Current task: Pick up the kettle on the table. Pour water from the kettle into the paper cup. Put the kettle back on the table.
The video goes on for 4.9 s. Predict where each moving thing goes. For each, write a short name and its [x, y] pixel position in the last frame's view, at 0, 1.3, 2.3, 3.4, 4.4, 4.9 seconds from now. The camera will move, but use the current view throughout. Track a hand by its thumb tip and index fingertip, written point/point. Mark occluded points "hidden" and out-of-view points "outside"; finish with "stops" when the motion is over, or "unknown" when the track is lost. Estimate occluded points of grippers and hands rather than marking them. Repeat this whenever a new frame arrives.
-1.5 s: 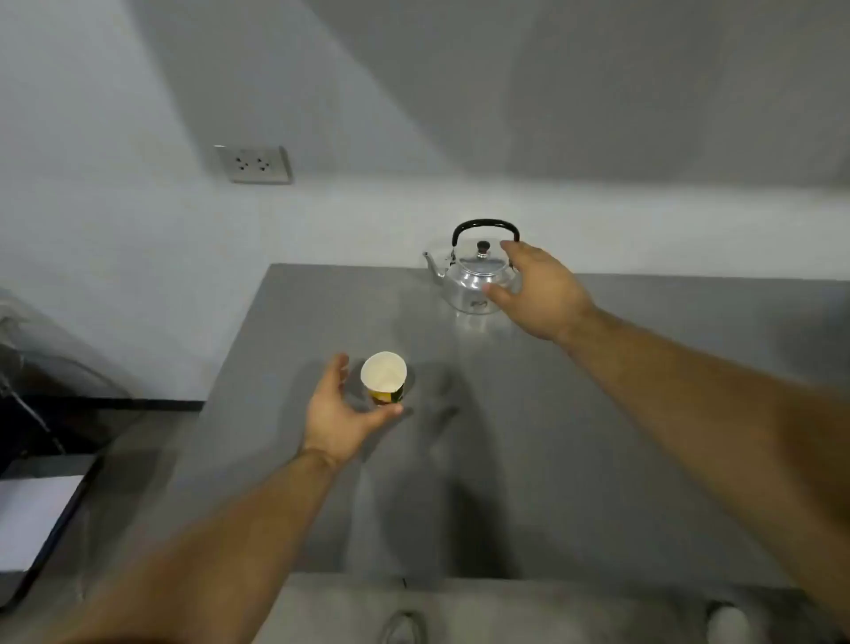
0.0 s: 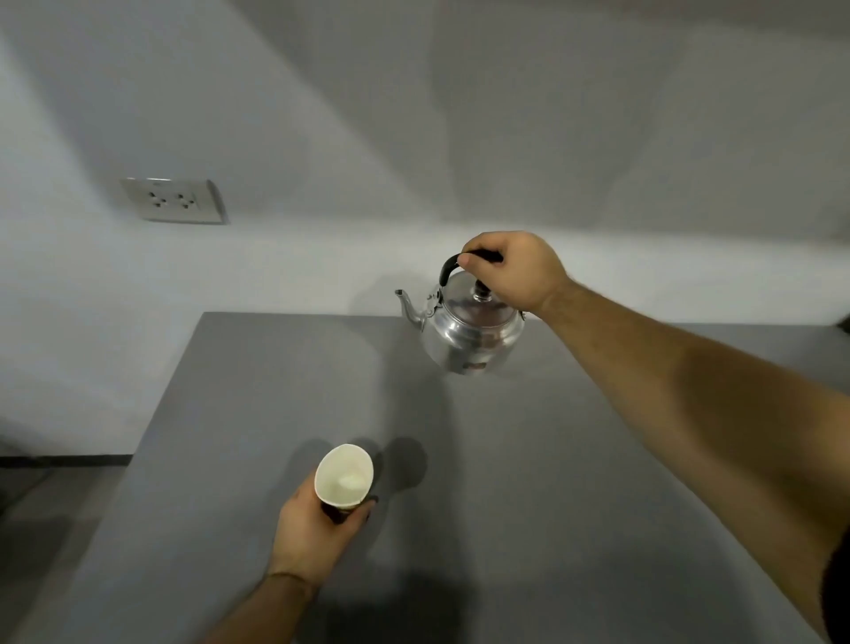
silver kettle with black handle: [473, 327] [456, 497] [447, 487] [450, 464] [447, 473] [449, 388]
left hand: [374, 509]/[352, 475] [370, 508]/[346, 473] [369, 505]/[344, 464] [368, 506]/[341, 461] [369, 506]/[347, 465] [370, 506]/[346, 468]
right hand: [464, 256]/[460, 261] [378, 424]/[381, 424] [339, 416]/[372, 427] [343, 418]/[381, 428] [429, 408]/[420, 415] [447, 320]/[441, 328]

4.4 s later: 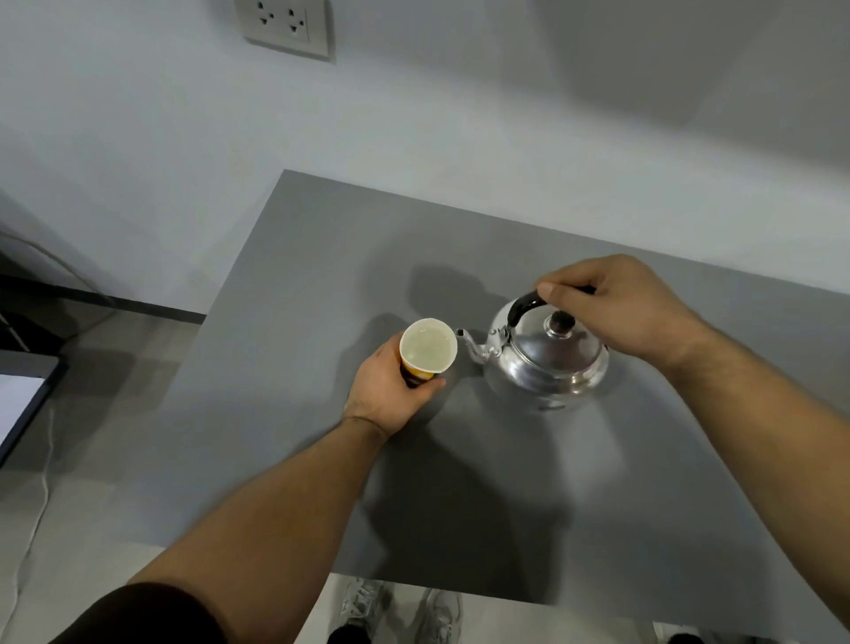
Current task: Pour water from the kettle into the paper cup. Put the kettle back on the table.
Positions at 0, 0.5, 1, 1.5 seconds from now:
silver kettle with black handle: [547, 355] [545, 282] [541, 242] [538, 231]
right hand: [542, 288]/[531, 294] [563, 208]/[550, 217] [555, 169]/[545, 183] [554, 158]/[542, 170]

